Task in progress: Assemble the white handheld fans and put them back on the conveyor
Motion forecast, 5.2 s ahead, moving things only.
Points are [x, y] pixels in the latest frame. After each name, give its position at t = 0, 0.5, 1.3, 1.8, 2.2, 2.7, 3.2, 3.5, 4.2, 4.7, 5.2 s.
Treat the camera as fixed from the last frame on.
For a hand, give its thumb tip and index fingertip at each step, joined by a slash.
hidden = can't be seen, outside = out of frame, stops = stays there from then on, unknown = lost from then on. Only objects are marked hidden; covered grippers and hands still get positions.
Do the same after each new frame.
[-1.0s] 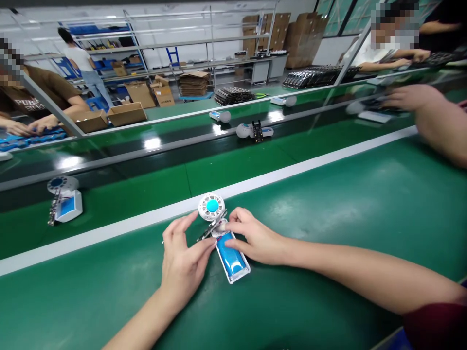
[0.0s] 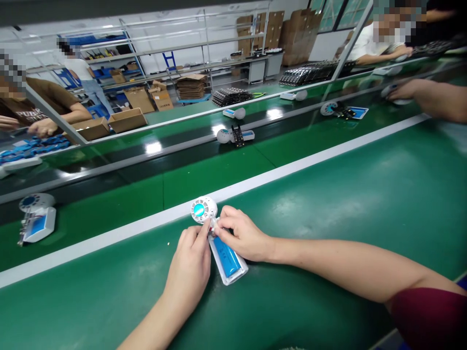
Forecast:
white handheld fan with blue battery: [219, 240] [229, 235] [147, 178] [121, 183] stops
white handheld fan with blue battery: [236, 136] [236, 136] [213, 140] [214, 197] [219, 223] [215, 217] [210, 223] [205, 225] [209, 228] [217, 228] [221, 223]
left hand: [208, 241]/[215, 220] [209, 248]/[221, 222] [175, 207]/[168, 191] [213, 222]/[207, 195] [201, 226]/[211, 214] [208, 217]/[219, 204] [201, 228]/[204, 226] [200, 225]/[203, 226] [199, 231]/[205, 213] [202, 233]/[209, 215] [203, 235]/[210, 216]
right hand: [216, 230]/[220, 240] [224, 231]/[235, 244] [220, 144]/[221, 139] [229, 217]/[234, 208] [228, 216]/[228, 214] [224, 222]/[226, 224] [213, 231]/[205, 227] [206, 227]/[207, 231] [209, 225]/[215, 232] [212, 225]/[218, 233] [213, 226]/[221, 233]

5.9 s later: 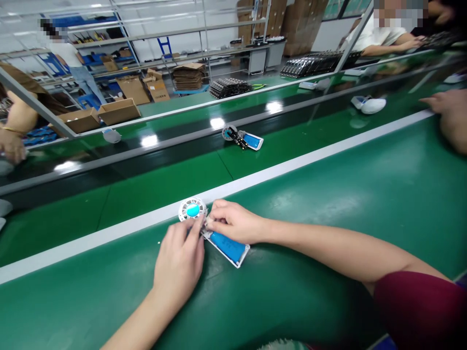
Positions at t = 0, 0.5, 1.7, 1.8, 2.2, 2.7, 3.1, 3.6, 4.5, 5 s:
white handheld fan with blue battery: [214, 233] [217, 226] [123, 168] [94, 186] stops
white handheld fan with blue battery: [243, 138] [243, 138] [205, 153] [200, 164] [220, 236] [223, 236] [223, 236] [215, 242] [225, 248] [232, 251]
left hand: [200, 239]/[203, 216] [227, 258]/[210, 228] [170, 191]/[155, 177] [188, 192]/[163, 176] [195, 237]/[221, 222] [207, 237]/[210, 228] [212, 237]/[212, 239] [197, 232]/[195, 221] [203, 240]/[210, 220] [205, 240]/[212, 220]
right hand: [210, 226]/[215, 232] [237, 270]/[211, 225] [214, 156]/[217, 161] [217, 168]/[218, 172] [244, 242]/[234, 228] [238, 250]/[235, 233] [227, 236]/[219, 230] [212, 228]/[215, 236] [214, 233]/[216, 241] [216, 234]/[217, 242]

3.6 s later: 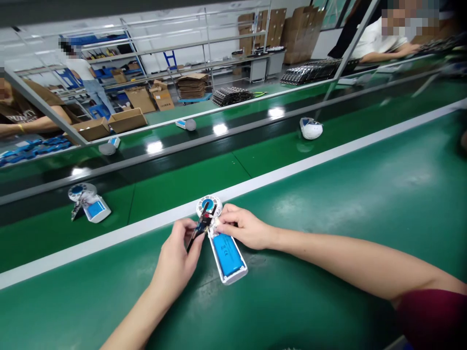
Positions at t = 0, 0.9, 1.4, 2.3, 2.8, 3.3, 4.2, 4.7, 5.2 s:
white handheld fan with blue battery: [220, 239] [229, 244] [236, 246] [242, 242] [247, 241] [188, 190] [121, 191] stops
white handheld fan with blue battery: [310, 128] [310, 128] [310, 128] [310, 128] [310, 128] [253, 140] [234, 216] [233, 240] [225, 228]
left hand: [202, 233]/[200, 223] [208, 241]/[214, 223] [209, 242]/[216, 222] [208, 249]/[221, 224] [208, 251]/[223, 225] [190, 210]/[205, 201] [220, 230]/[220, 215] [214, 235]/[222, 207] [200, 235]/[208, 227]
right hand: [216, 230]/[219, 238] [218, 234]/[220, 242] [220, 235]/[222, 244] [223, 234]/[229, 248] [230, 237]/[231, 248] [232, 150]/[241, 137] [225, 196]/[220, 178] [226, 231]/[229, 186] [221, 214]/[202, 192]

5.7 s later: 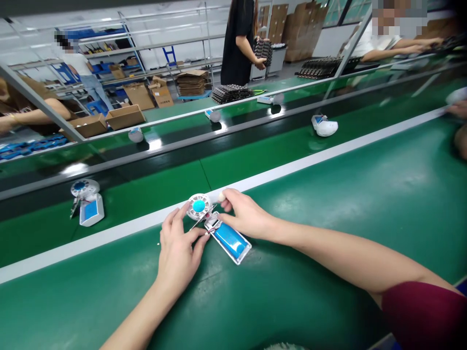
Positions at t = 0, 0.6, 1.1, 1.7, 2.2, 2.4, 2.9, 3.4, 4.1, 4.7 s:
white handheld fan with blue battery: [218, 228] [216, 236] [224, 238] [230, 238] [235, 238] [240, 240] [254, 234] [197, 214] [104, 182] [104, 182]
white handheld fan with blue battery: [324, 125] [324, 125] [324, 125] [324, 125] [324, 125] [324, 125] [324, 125] [324, 125] [214, 228] [229, 226]
left hand: [206, 234]/[206, 234] [208, 236]/[209, 234] [198, 236]/[200, 216] [209, 238]/[215, 223] [205, 248]/[213, 229] [208, 245]/[213, 235] [212, 246]/[217, 227] unknown
right hand: [220, 219]/[218, 208] [215, 235]/[212, 239] [216, 230]/[221, 236] [217, 231]/[225, 239] [223, 234]/[227, 242] [223, 235]/[228, 243] [226, 234]/[236, 244] [234, 165]/[239, 151] [246, 213]/[219, 194] [227, 232]/[220, 199]

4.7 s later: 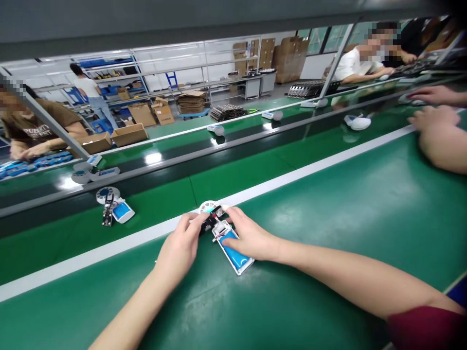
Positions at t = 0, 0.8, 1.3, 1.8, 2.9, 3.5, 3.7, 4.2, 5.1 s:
white handheld fan with blue battery: [225, 236] [221, 245] [220, 248] [225, 251] [228, 249] [226, 246] [226, 247] [227, 247] [216, 256]
left hand: [200, 232]/[209, 216] [212, 244]/[215, 241] [204, 240]/[211, 229] [213, 247]/[214, 246] [212, 245]/[215, 231] [212, 252]/[217, 233] [213, 251]/[217, 235] [214, 259]/[220, 236] [211, 252]/[219, 227]
right hand: [225, 244]/[218, 212] [221, 252]/[215, 250] [219, 245]/[213, 248] [217, 245]/[226, 253] [223, 237]/[233, 244] [224, 240]/[228, 247] [223, 239]/[228, 246] [223, 240]/[231, 251] [224, 237]/[229, 238]

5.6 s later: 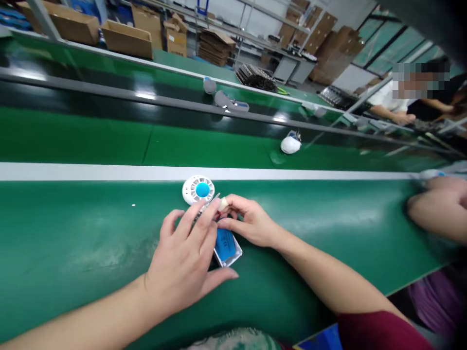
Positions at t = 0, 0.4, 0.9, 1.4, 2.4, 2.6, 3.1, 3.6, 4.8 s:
white handheld fan with blue battery: [215, 222] [243, 215] [245, 211] [243, 220] [209, 174] [157, 126] [142, 90] stops
white handheld fan with blue battery: [291, 143] [291, 143] [291, 143] [291, 143] [291, 143] [291, 143] [235, 134] [218, 221] [226, 217]
left hand: [234, 271]/[221, 221] [224, 263]/[228, 218] [225, 258]/[221, 209] [214, 269]/[218, 250] [178, 212]/[176, 204] [146, 165]/[138, 168] [157, 159]/[142, 136] [215, 202]/[212, 207] [204, 213]/[207, 209]
right hand: [218, 225]/[218, 216] [217, 225]/[222, 230] [212, 226]/[214, 227] [238, 255]/[224, 243] [232, 215]/[232, 188] [229, 162]/[237, 141] [228, 148]/[229, 130] [224, 189]/[218, 168] [226, 202]/[224, 195]

